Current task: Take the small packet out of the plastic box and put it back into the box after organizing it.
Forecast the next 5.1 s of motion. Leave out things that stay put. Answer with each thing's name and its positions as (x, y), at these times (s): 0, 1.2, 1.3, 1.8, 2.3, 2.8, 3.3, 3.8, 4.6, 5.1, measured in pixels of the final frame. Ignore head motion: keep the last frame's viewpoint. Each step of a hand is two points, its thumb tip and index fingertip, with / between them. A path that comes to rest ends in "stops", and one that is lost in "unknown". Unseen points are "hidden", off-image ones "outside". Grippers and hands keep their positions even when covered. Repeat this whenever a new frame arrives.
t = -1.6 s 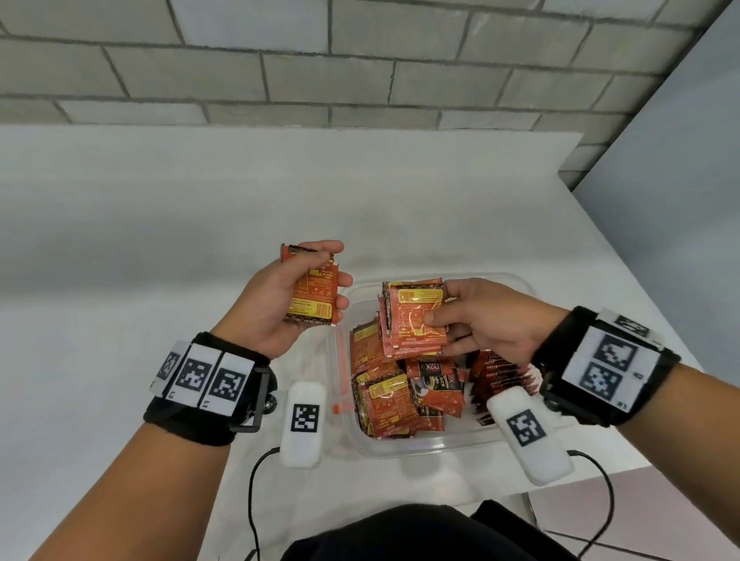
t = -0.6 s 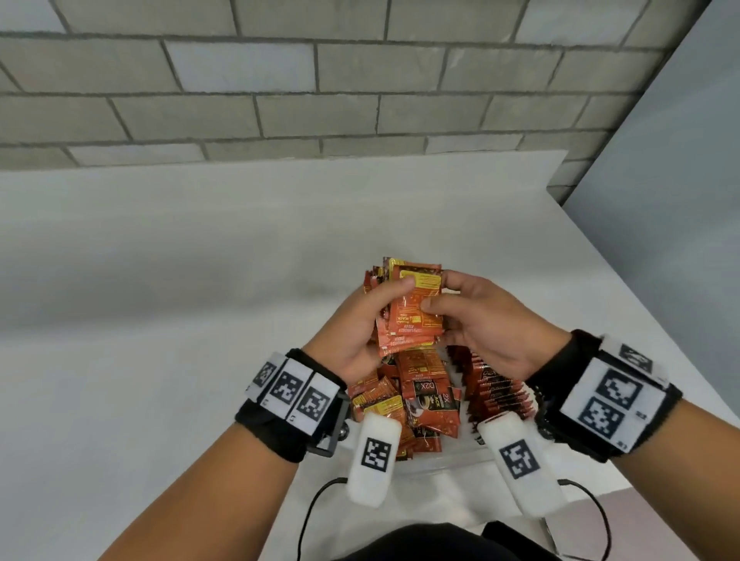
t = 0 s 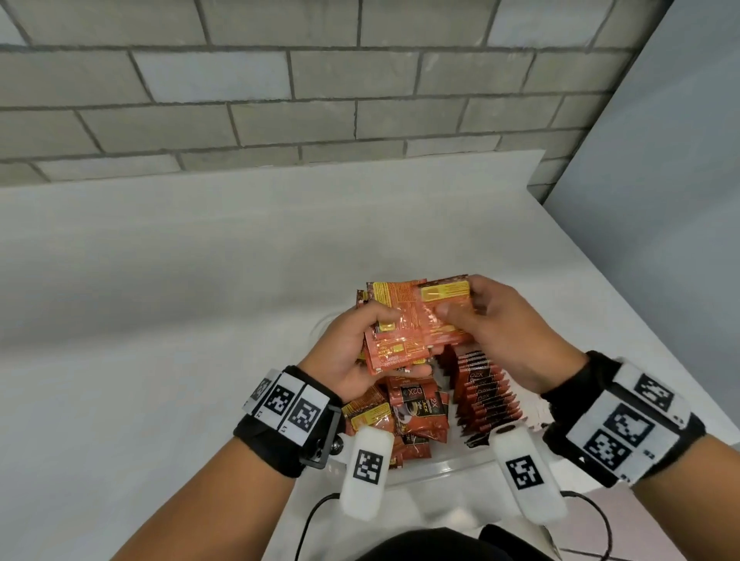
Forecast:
stack of orange coffee packets: (397, 326) (420, 324) (420, 326) (422, 328) (423, 314) (430, 325) (434, 351) (427, 310) (394, 317) (269, 322)
small bunch of orange coffee packets: (444, 310) (461, 318) (461, 321) (470, 319) (471, 315) hidden hidden hidden hidden hidden
left hand: (413, 314)/(426, 302) (432, 334)/(436, 307) (429, 328)/(432, 309) (430, 319)/(438, 323) (430, 314)/(433, 307) (451, 309)/(459, 307) (459, 306)/(464, 307) (431, 273)/(458, 277) (419, 318)/(433, 295) (276, 298)/(291, 289)
right hand: (435, 302)/(432, 292) (451, 312)/(440, 305) (451, 316)/(438, 310) (460, 316)/(450, 309) (464, 309)/(449, 301) (425, 318)/(415, 307) (418, 387)/(390, 271) (407, 356)/(401, 238) (375, 369)/(382, 245) (419, 296)/(430, 326)

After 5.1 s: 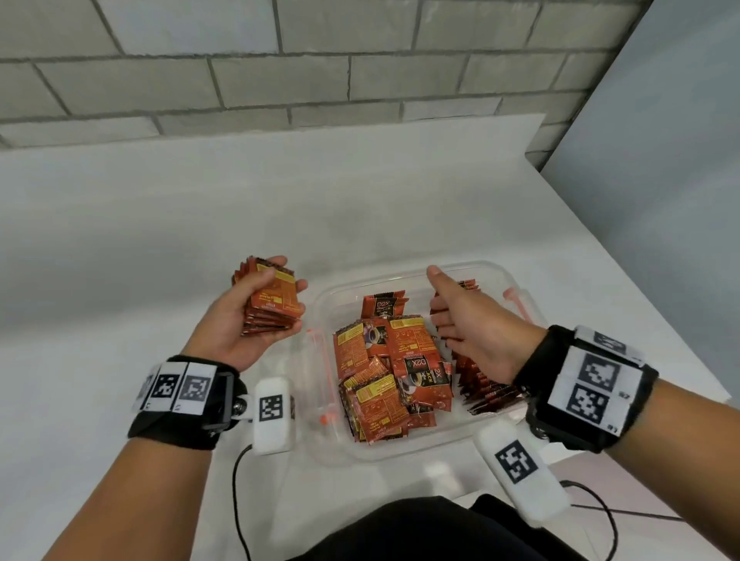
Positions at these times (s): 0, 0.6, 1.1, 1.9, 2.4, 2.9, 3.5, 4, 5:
pile of loose orange coffee packets: (390, 376) (378, 377) (377, 379) (373, 378) (377, 378) (377, 378) (371, 379) (371, 382) (376, 376)
left hand: (275, 271)/(290, 261) (291, 274)/(304, 266) stops
right hand: (425, 265)/(433, 297) (371, 286)/(387, 317) (382, 300)/(388, 335) (381, 331)/(402, 341) (404, 366)/(413, 356) (436, 418)/(398, 366) (423, 369)/(412, 372) (360, 342)/(360, 326) (379, 313)/(391, 327)

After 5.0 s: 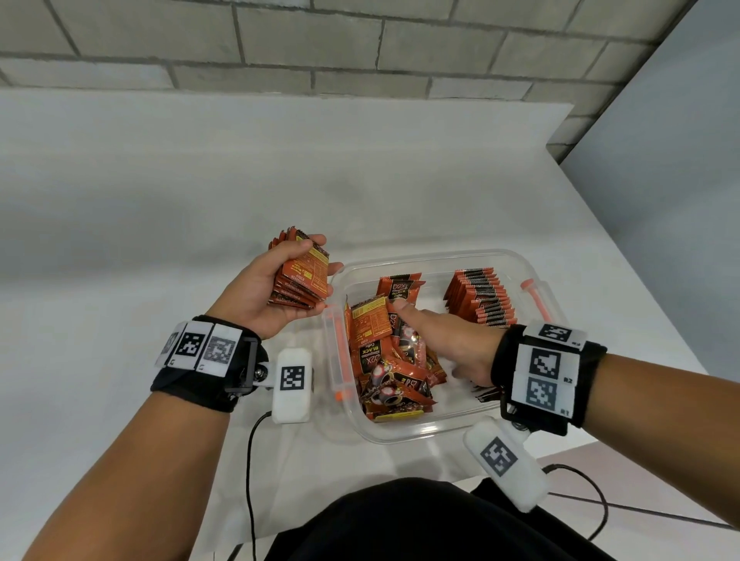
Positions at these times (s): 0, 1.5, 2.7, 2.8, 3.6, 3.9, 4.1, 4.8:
stack of orange coffee packets: (299, 270) (303, 273) (301, 275) (303, 275) (313, 245) (417, 262) (436, 272) (429, 263)
left hand: (313, 243)/(329, 239) (318, 247)/(332, 243) (317, 248)/(331, 244) (317, 247)/(331, 244) (327, 239)/(337, 206) (434, 264)/(449, 225) (451, 265)/(460, 238) (456, 273)/(467, 228)
right hand: (399, 293)/(406, 308) (397, 315)/(388, 310) (385, 309)/(414, 338) (381, 306)/(406, 342) (415, 277)/(420, 287) (444, 259)/(447, 208) (459, 268)/(464, 229) (478, 258)/(481, 223)

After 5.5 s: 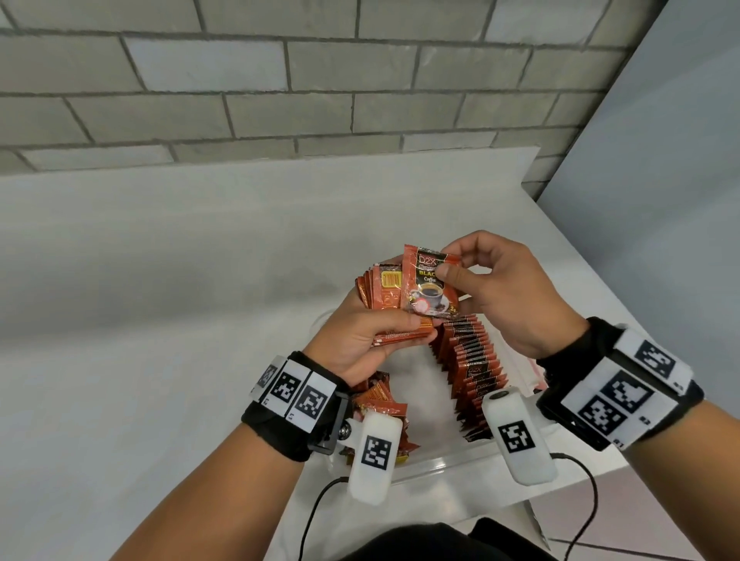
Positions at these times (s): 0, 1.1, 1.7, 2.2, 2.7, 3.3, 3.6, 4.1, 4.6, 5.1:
stack of orange coffee packets: (386, 298) (324, 290) (323, 296) (327, 296) (326, 295) (326, 295) (345, 299) (341, 298) (352, 301) (330, 300)
orange and black coffee packet: (430, 281) (408, 322) (403, 338) (402, 335) (402, 335) (398, 331) (394, 331) (394, 331) hidden hidden
orange and black coffee packet: hidden hidden hidden hidden hidden hidden hidden (379, 296) (390, 316) (405, 331)
left hand: (427, 324)/(429, 275) (347, 281)/(344, 266) (344, 282)/(344, 280) (348, 282)/(348, 281) (348, 282)/(348, 279) (344, 282)/(348, 277) (363, 297)/(368, 266) (374, 279)/(377, 263) (384, 307)/(385, 268) (355, 281)/(350, 274)
right hand: (435, 265)/(439, 259) (416, 300)/(414, 304) (409, 320)/(406, 323) (412, 317)/(406, 319) (419, 313)/(420, 319) (410, 305)/(426, 304) (374, 269)/(375, 257) (393, 316)/(398, 306) (395, 300)/(381, 278) (422, 326)/(411, 321)

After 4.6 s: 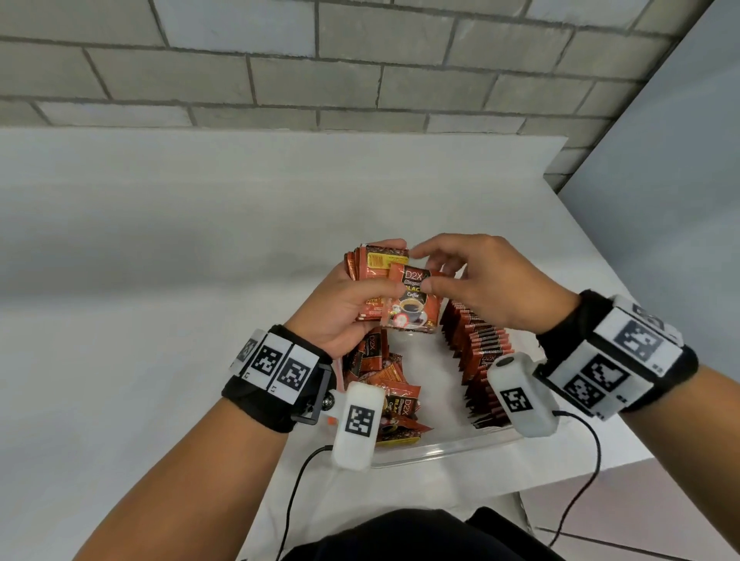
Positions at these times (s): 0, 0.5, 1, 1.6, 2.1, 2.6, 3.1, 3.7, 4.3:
stack of orange coffee packets: (375, 279) (350, 277) (349, 279) (350, 279) (349, 279) (404, 294) (386, 285) (366, 283) (353, 284)
orange and black coffee packet: (412, 297) (420, 314) (414, 314) (416, 314) (419, 315) hidden hidden hidden hidden
orange and black coffee packet: hidden hidden hidden hidden hidden hidden (422, 295) (432, 316) (419, 315)
left hand: (407, 288)/(410, 248) (377, 260)/(372, 252) (373, 263)/(370, 251) (375, 263)/(372, 253) (370, 256)/(372, 253) (423, 288)/(428, 257) (420, 286)/(427, 260) (385, 256)/(386, 257) (371, 260)/(374, 258)
right hand: (418, 282)/(405, 258) (439, 311)/(428, 305) (433, 306)/(428, 307) (450, 294)/(438, 302) (433, 294)/(445, 296) (420, 290)/(417, 256) (432, 315)/(432, 288) (448, 304)/(443, 299) (447, 302)/(444, 310)

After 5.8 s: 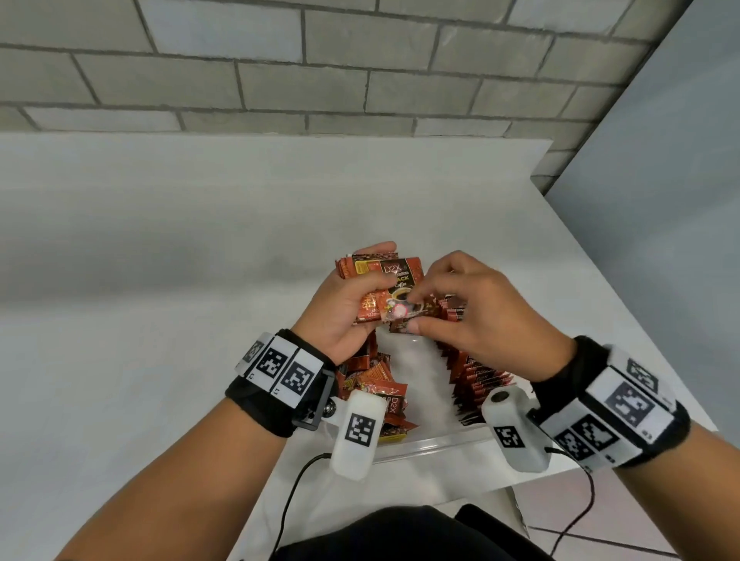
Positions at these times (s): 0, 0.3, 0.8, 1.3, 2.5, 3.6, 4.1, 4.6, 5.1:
stack of orange coffee packets: (369, 286) (379, 292) (348, 285) (344, 286) (362, 293) (384, 302) (346, 294) stops
orange and black coffee packet: (400, 290) (419, 302) (417, 317) (411, 317) (413, 317) hidden hidden hidden hidden
orange and black coffee packet: hidden hidden hidden hidden hidden (425, 311) (418, 320) (412, 320) (412, 320)
left hand: (399, 278)/(402, 245) (416, 293)/(418, 260) (363, 258)/(363, 245) (360, 262)/(361, 247) (372, 278)/(382, 261) (422, 302)/(426, 270) (365, 265)/(366, 267) stops
right hand: (406, 324)/(406, 302) (422, 284)/(409, 248) (429, 313)/(422, 309) (431, 303)/(431, 306) (415, 275)/(422, 275) (423, 287)/(408, 256) (427, 318)/(426, 311) (423, 309)/(422, 311) (423, 311)/(424, 312)

